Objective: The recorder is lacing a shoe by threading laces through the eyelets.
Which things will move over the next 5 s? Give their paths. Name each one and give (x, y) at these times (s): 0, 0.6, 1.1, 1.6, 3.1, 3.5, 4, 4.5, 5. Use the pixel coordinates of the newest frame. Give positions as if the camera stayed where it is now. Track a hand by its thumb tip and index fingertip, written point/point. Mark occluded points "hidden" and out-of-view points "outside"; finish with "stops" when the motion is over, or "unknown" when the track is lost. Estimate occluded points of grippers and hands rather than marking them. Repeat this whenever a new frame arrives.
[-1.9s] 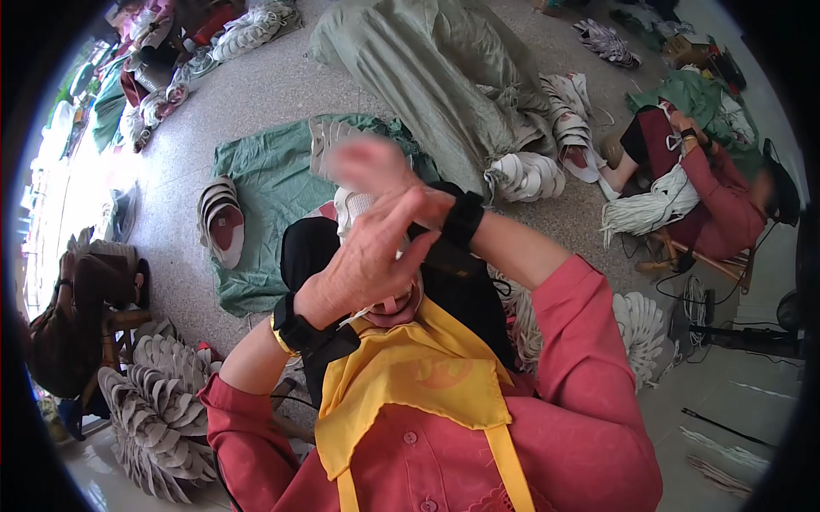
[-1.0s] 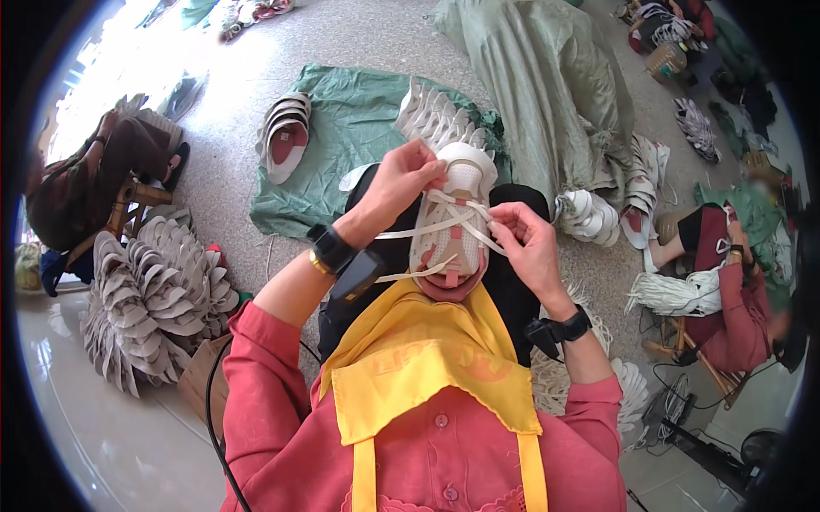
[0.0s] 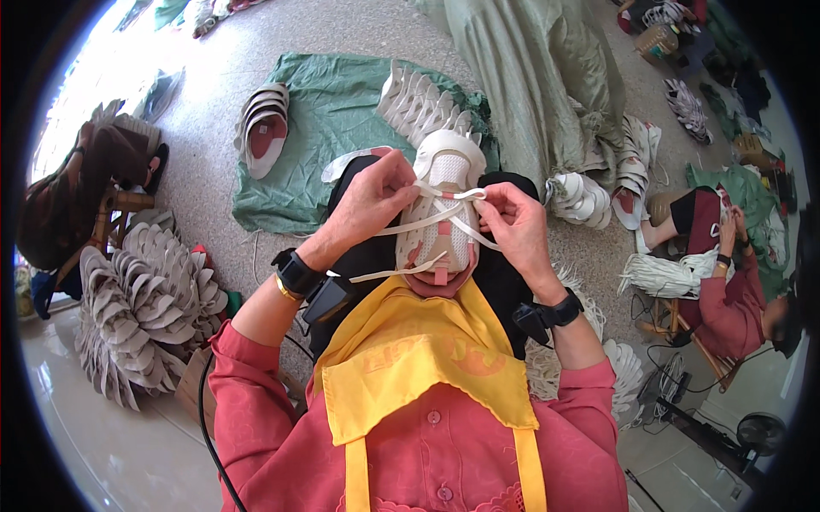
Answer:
left hand: (416, 188)/(409, 185) (418, 195)/(409, 186) (425, 192)/(422, 187) (434, 217)/(423, 168) (430, 222)/(418, 213) (420, 224)/(412, 215) (406, 237)/(401, 231) (359, 230)/(354, 223) (403, 223)/(396, 214)
right hand: (477, 203)/(479, 195) (477, 200)/(481, 194) (476, 201)/(480, 197) (471, 231)/(483, 222) (479, 194)/(477, 191) (474, 197)/(475, 187) (461, 208)/(473, 182) (471, 218)/(479, 200) (469, 223)/(476, 214)

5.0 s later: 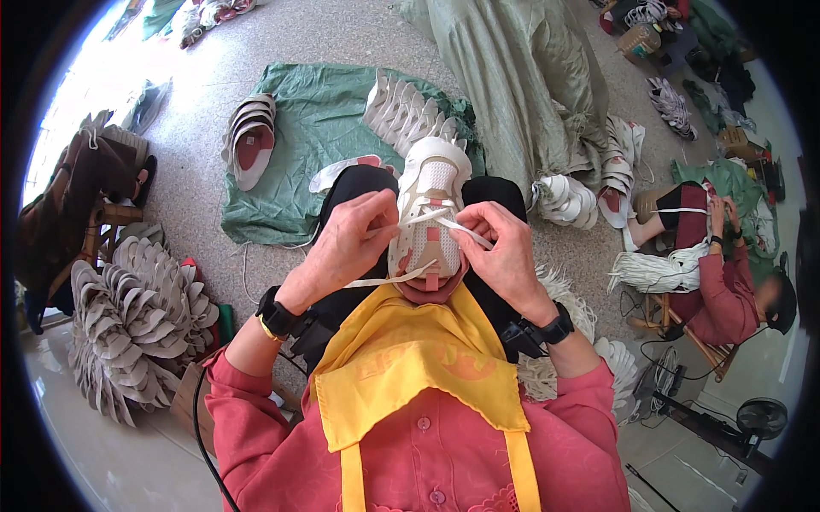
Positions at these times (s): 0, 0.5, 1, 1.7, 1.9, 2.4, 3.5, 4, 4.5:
white shoelace: (432, 216) (433, 211) (431, 211) (431, 202) (432, 201) (429, 203) (430, 207) (428, 203) (433, 196)
left hand: (393, 230)/(385, 222) (383, 215)/(376, 210) (368, 229)/(358, 223) (289, 184)/(281, 182) (235, 176)/(231, 176) (190, 167)/(191, 173) (182, 174)/(182, 183) (189, 180)/(187, 184) (170, 196)/(170, 200)
right hand: (457, 228)/(464, 219) (477, 221)/(481, 223) (500, 230)/(499, 221) (589, 253)/(587, 244) (609, 261)/(608, 253) (603, 276)/(603, 267) (570, 260)/(569, 253) (606, 259)/(603, 253) (632, 257)/(629, 250)

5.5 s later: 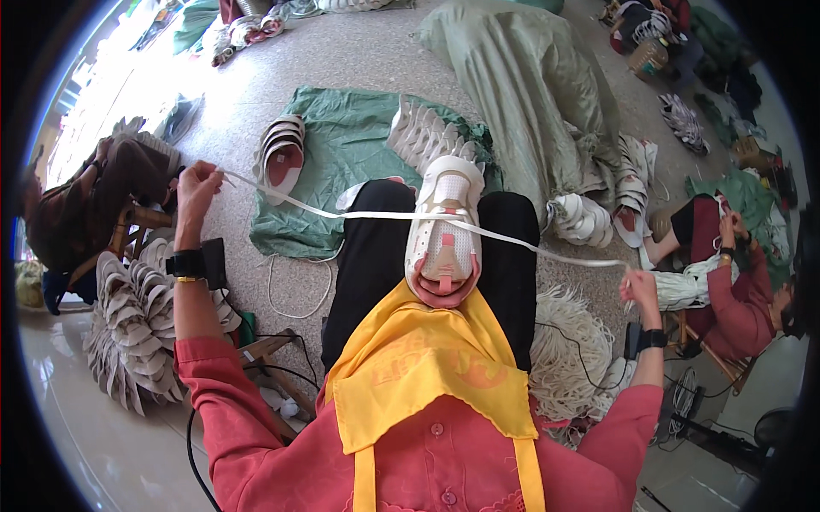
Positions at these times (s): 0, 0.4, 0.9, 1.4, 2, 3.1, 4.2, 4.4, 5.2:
left hand: (216, 169)/(216, 170) (305, 233)/(301, 235) (365, 225)/(360, 225) (401, 239)/(394, 234) (415, 224)/(407, 210) (416, 218)/(409, 216) (437, 239)/(422, 223) (428, 236)/(422, 217) (422, 228)/(423, 213)
right hand: (631, 266)/(627, 280) (575, 253)/(565, 245) (494, 213)/(487, 205) (482, 219)/(477, 212) (477, 222)/(476, 216) (476, 223)/(476, 217) (477, 235)/(479, 224) (478, 232)/(477, 221) (475, 227)/(475, 221)

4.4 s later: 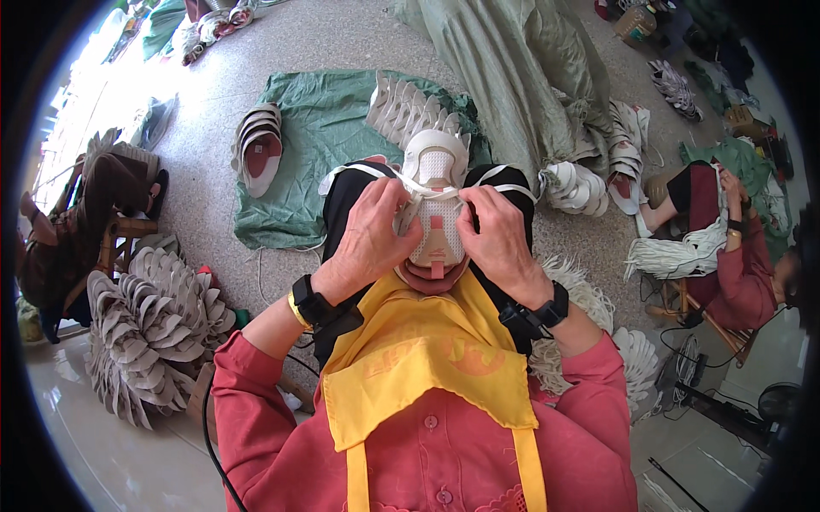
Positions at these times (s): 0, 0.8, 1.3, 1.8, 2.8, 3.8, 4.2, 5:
white shoelace: (433, 193) (432, 186) (423, 188) (438, 193) (450, 189) (443, 197) stops
left hand: (413, 217)/(404, 198) (406, 208)/(405, 193) (405, 202)/(406, 189) (407, 202)/(401, 195) (413, 183)/(411, 196) (411, 190)/(404, 179) (412, 196)/(407, 191) (416, 204)/(406, 194)
right hand: (466, 209)/(464, 197) (462, 204)/(462, 197) (430, 202)/(435, 194) (509, 211)/(513, 217) (526, 207)/(528, 222) (492, 216)/(495, 208) (494, 217)/(498, 218) (480, 220)/(488, 210)

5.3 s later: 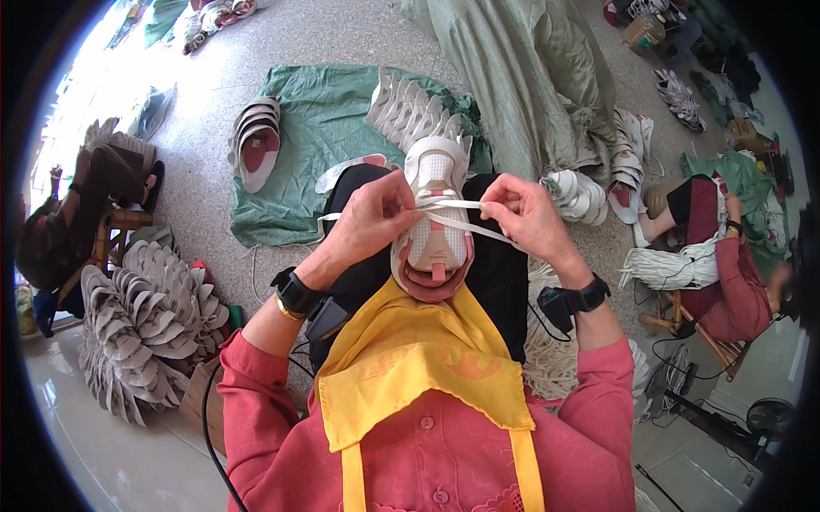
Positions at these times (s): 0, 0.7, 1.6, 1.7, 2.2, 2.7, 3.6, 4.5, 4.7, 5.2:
left hand: (416, 217)/(404, 210) (318, 244)/(297, 233) (395, 230)/(384, 227) (395, 227)/(382, 225) (380, 224)/(367, 223) (390, 201)/(376, 200) (321, 229)/(312, 225) (196, 199)/(199, 202) (194, 198)/(196, 201) (193, 211)/(191, 215)
right hand: (484, 205)/(486, 206) (468, 209)/(468, 194) (467, 233)/(476, 228) (468, 232)/(476, 227) (486, 227)/(491, 226) (479, 218)/(482, 215) (591, 237)/(592, 232) (641, 254)/(639, 251) (636, 250)/(635, 247) (624, 244)/(623, 246)

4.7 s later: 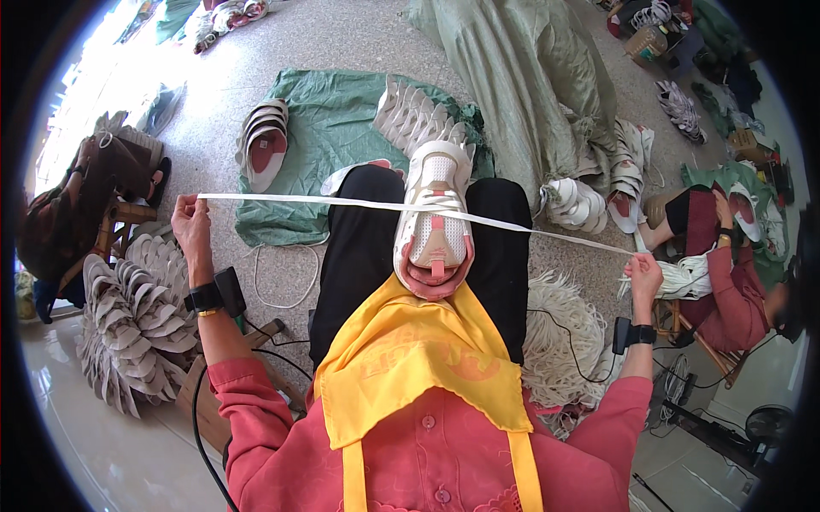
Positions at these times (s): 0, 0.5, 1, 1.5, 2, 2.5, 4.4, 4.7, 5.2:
left hand: (200, 194)/(202, 198) (198, 207)/(196, 212) (213, 168)/(214, 170) (366, 229)/(361, 231) (376, 216)/(373, 213) (384, 227)/(380, 220) (404, 212)/(377, 211) (409, 214)/(394, 206) (415, 236)/(402, 215)
right hand: (635, 257)/(633, 254) (623, 251)/(622, 253) (621, 206)/(615, 207) (480, 203)/(475, 203) (477, 211)/(475, 209) (468, 216)/(469, 213) (469, 213)/(479, 206) (462, 231)/(473, 213) (473, 225)/(476, 215)

